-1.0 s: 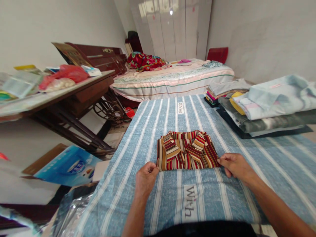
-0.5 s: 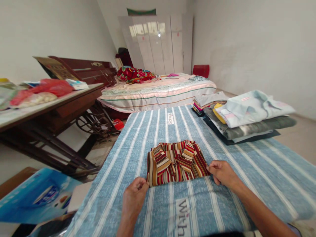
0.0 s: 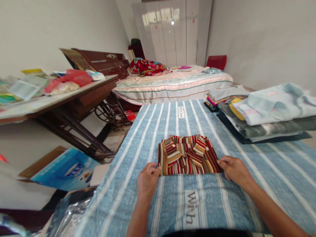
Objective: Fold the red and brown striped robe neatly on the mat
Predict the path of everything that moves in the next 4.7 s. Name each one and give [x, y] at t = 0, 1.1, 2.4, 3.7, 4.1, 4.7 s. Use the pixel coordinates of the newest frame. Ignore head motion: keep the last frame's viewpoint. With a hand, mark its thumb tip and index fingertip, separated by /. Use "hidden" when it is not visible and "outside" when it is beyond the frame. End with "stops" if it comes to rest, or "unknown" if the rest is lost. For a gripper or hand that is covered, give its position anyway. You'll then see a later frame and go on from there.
red and brown striped robe: [188, 155] [185, 156] [186, 152] [274, 96] [277, 95] [284, 94]
left hand: [160, 167]/[157, 167] [163, 152]/[164, 146] [167, 142]/[167, 138] [245, 96]/[241, 95] [235, 101]/[232, 101] [175, 134]/[174, 133]
right hand: [218, 160]/[221, 168] [199, 150]/[201, 142] [207, 143]/[207, 135] [299, 89]/[297, 87] unknown

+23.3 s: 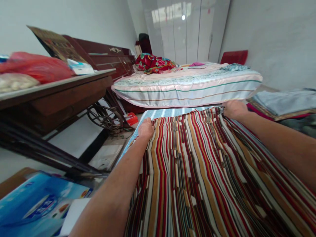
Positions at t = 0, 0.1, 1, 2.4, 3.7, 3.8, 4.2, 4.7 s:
red and brown striped robe: [197, 171] [196, 173] [202, 188] outside outside outside outside outside
right hand: [224, 113]/[223, 112] [224, 116]/[223, 115] [306, 217]/[303, 214] outside unknown

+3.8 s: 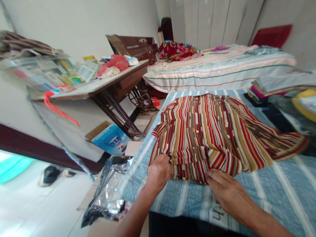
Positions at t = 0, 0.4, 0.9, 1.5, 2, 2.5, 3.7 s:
red and brown striped robe: [205, 134] [204, 135] [201, 134] [197, 133] stops
left hand: [165, 162]/[170, 160] [147, 166]/[148, 159] [140, 165]/[143, 159] [144, 162]/[145, 159] [143, 159]/[140, 153] [204, 187]/[205, 170] [202, 190]/[204, 178]
right hand: [216, 184]/[207, 182] [223, 187]/[216, 191] [231, 170]/[227, 161] [233, 143]/[231, 136] [242, 134]/[239, 138] [250, 132]/[248, 126] [223, 153]/[214, 149]

